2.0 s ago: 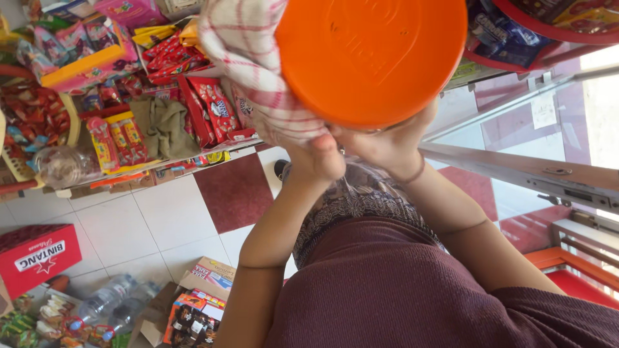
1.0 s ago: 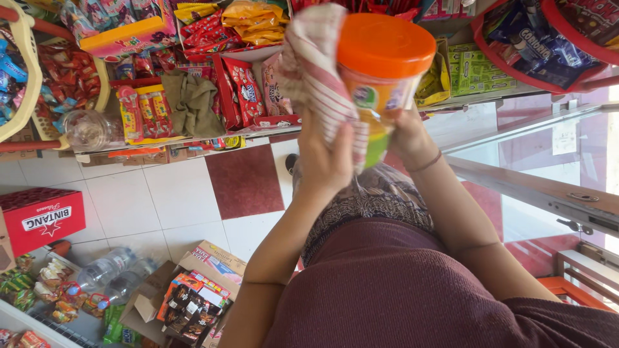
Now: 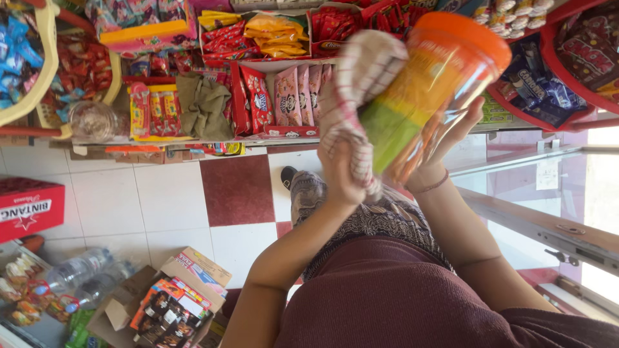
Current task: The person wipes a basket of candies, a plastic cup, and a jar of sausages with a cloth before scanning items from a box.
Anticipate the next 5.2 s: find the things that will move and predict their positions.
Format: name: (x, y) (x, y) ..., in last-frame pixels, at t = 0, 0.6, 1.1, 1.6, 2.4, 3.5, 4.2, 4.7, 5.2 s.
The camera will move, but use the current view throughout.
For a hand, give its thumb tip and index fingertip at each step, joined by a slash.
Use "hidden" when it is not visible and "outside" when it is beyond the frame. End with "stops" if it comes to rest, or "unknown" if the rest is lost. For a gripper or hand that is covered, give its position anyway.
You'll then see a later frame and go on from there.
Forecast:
plastic sausage jar with orange lid: (433, 99) (445, 70) (403, 56) (352, 62) outside outside outside outside hidden
red and white checkered cloth: (356, 97) (339, 118) (276, 81) (276, 81) (276, 81) (276, 81) (277, 102) (238, 116) (191, 233)
olive green cloth: (205, 106) (205, 106) (205, 106) (205, 106) (205, 106) (205, 106) (203, 99) (234, 130) (244, 193)
left hand: (353, 151)/(371, 150) (346, 127)/(352, 128) (345, 101)/(308, 57) (373, 93)/(307, 36) outside (267, 81)/(246, 56) (208, 123)/(187, 111) (226, 162)/(193, 140) (273, 244)/(237, 230)
right hand: (485, 101)/(427, 65) (460, 105)/(460, 76) (365, 90)/(445, 41) (352, 72)/(393, 52) outside (323, 63)/(347, 11) (317, 97)/(319, 75) (281, 121)/(265, 103) (275, 200)/(253, 176)

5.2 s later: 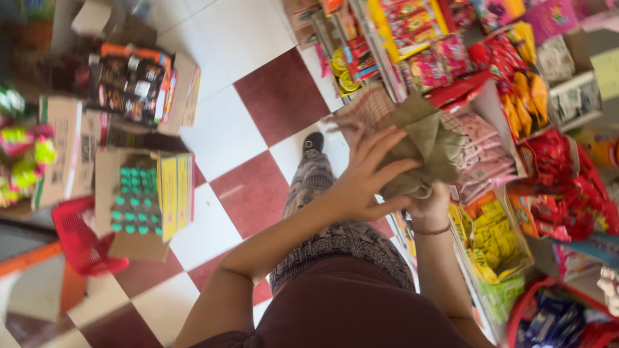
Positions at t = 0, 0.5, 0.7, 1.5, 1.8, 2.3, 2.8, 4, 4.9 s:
red and white checkered cloth: (366, 111) (268, 90) (167, 34) outside outside outside outside hidden hidden
olive green cloth: (424, 147) (288, 132) (205, 88) outside outside outside outside outside outside
left hand: (406, 202)/(413, 164) (250, 127)/(251, 107) (182, 87)/(169, 66) outside outside outside outside outside outside
right hand: (430, 180)/(416, 141) (297, 130)/(286, 104) (197, 85)/(189, 43) outside outside outside outside outside outside

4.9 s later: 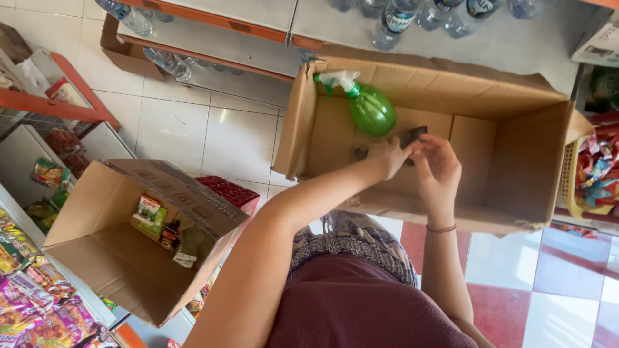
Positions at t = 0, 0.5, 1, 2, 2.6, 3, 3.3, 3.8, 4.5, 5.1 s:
black handheld barcode scanner: (408, 145) (403, 143) (175, 194) (133, 238) (148, 218) (143, 218) (100, 251) (77, 287) (68, 306) outside
white and green Anlene sachet: (148, 208) (148, 208) (148, 208) (148, 208) (153, 202) (163, 204) (114, 228) (58, 239) (55, 287) outside
left hand: (398, 161)/(417, 141) (393, 163)/(394, 138) (208, 216)/(193, 202) (146, 242)/(146, 242) (155, 216)/(155, 212) (153, 221)/(148, 217) (110, 258)/(93, 247) (90, 298)/(79, 293) (102, 304)/(40, 318) outside
right hand: (417, 151)/(422, 137) (422, 147)/(427, 134) (309, 178)/(304, 163) (162, 221)/(160, 219) (165, 207)/(156, 200) (152, 195)/(161, 201) (116, 219)/(120, 219) (66, 233)/(58, 227) (37, 276)/(45, 294) outside

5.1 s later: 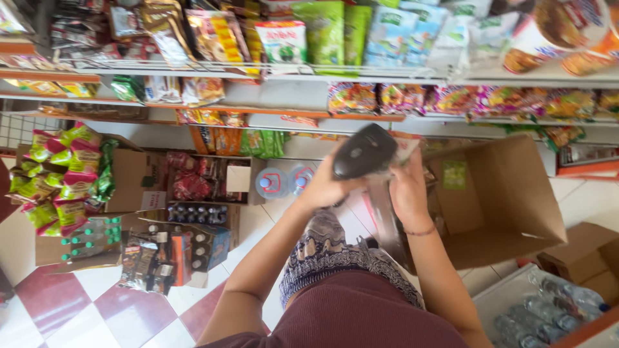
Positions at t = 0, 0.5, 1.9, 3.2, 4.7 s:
black handheld barcode scanner: (364, 153) (257, 48) (264, 51) (455, 197) (480, 201)
white and green Anlene sachet: (402, 153) (293, 31) (291, 37) hidden hidden
lime green tea sachet: (454, 175) (454, 175) (454, 175) (454, 175) (471, 190)
left hand: (365, 184)/(365, 143) (271, 73)/(267, 63) (271, 73)/(266, 44) (450, 206)/(443, 194) (467, 203)/(481, 193)
right hand: (397, 163)/(406, 133) (300, 49)/(305, 40) (307, 50)/(313, 49) (440, 217)/(441, 213) (489, 199)/(478, 194)

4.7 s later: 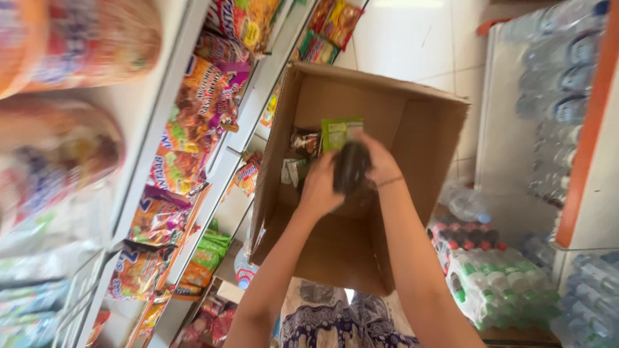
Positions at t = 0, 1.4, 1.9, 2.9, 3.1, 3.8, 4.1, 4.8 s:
black handheld barcode scanner: (351, 167) outside outside outside outside outside outside (289, 308)
lime green tea sachet: (341, 134) outside outside outside outside outside stops
left hand: (344, 185)/(342, 158) outside outside outside outside outside outside (285, 326)/(274, 298)
right hand: (360, 134)/(349, 133) outside/(293, 345) outside outside outside outside outside (346, 280)/(353, 265)

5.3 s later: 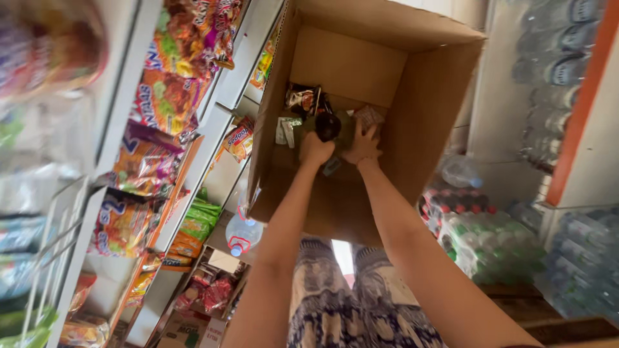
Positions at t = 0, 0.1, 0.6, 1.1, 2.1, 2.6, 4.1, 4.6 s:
red and white checkered cloth: (368, 118) (368, 118) (369, 131) (369, 86) (348, 60) (337, 47) (337, 47) hidden
olive green cloth: (342, 130) (342, 130) (345, 141) (354, 87) (323, 73) stops
black handheld barcode scanner: (327, 126) (329, 125) (327, 130) (325, 80) (327, 107) (340, 133) outside outside
white and green Anlene sachet: hidden hidden (350, 117) (349, 115) (348, 112) (343, 103) (278, 315) (271, 342)
left hand: (330, 144)/(323, 141) (333, 141)/(326, 141) (334, 142)/(337, 135) (334, 101)/(341, 82) (335, 121)/(326, 116) (344, 157)/(340, 132) outside outside
right hand: (337, 154)/(362, 118) (341, 148)/(362, 118) (351, 141)/(347, 130) (380, 106)/(377, 89) (357, 106)/(360, 108) (360, 120)/(357, 125) outside/(271, 320) outside

